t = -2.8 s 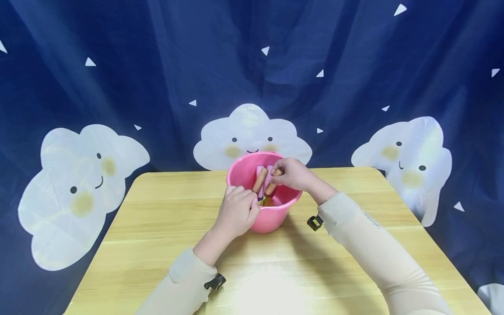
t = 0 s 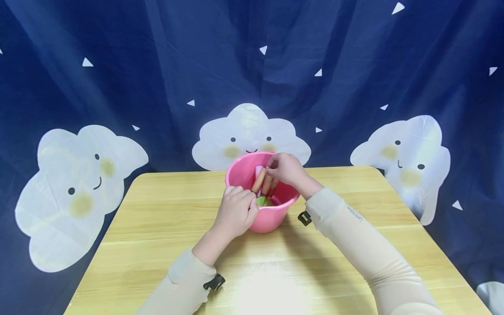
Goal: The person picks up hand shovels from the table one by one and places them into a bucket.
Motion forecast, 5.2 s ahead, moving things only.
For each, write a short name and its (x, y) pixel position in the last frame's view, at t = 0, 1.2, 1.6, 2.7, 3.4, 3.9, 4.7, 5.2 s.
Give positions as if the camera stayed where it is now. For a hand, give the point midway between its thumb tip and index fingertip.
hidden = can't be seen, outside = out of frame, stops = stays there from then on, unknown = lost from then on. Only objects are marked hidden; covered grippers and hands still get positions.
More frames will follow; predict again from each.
right hand: (266, 170) (274, 171) (273, 184) (273, 207) (273, 212) (274, 214) (276, 218) (275, 218)

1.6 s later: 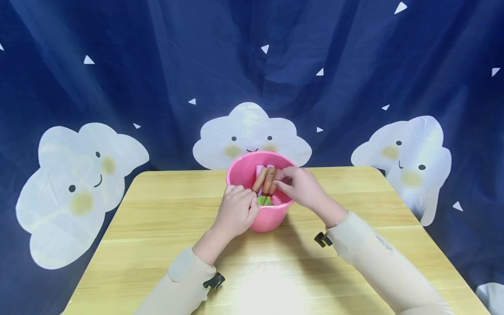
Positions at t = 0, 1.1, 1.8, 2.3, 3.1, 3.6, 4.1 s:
right hand: (274, 184) (273, 206) (273, 212) (275, 213) stops

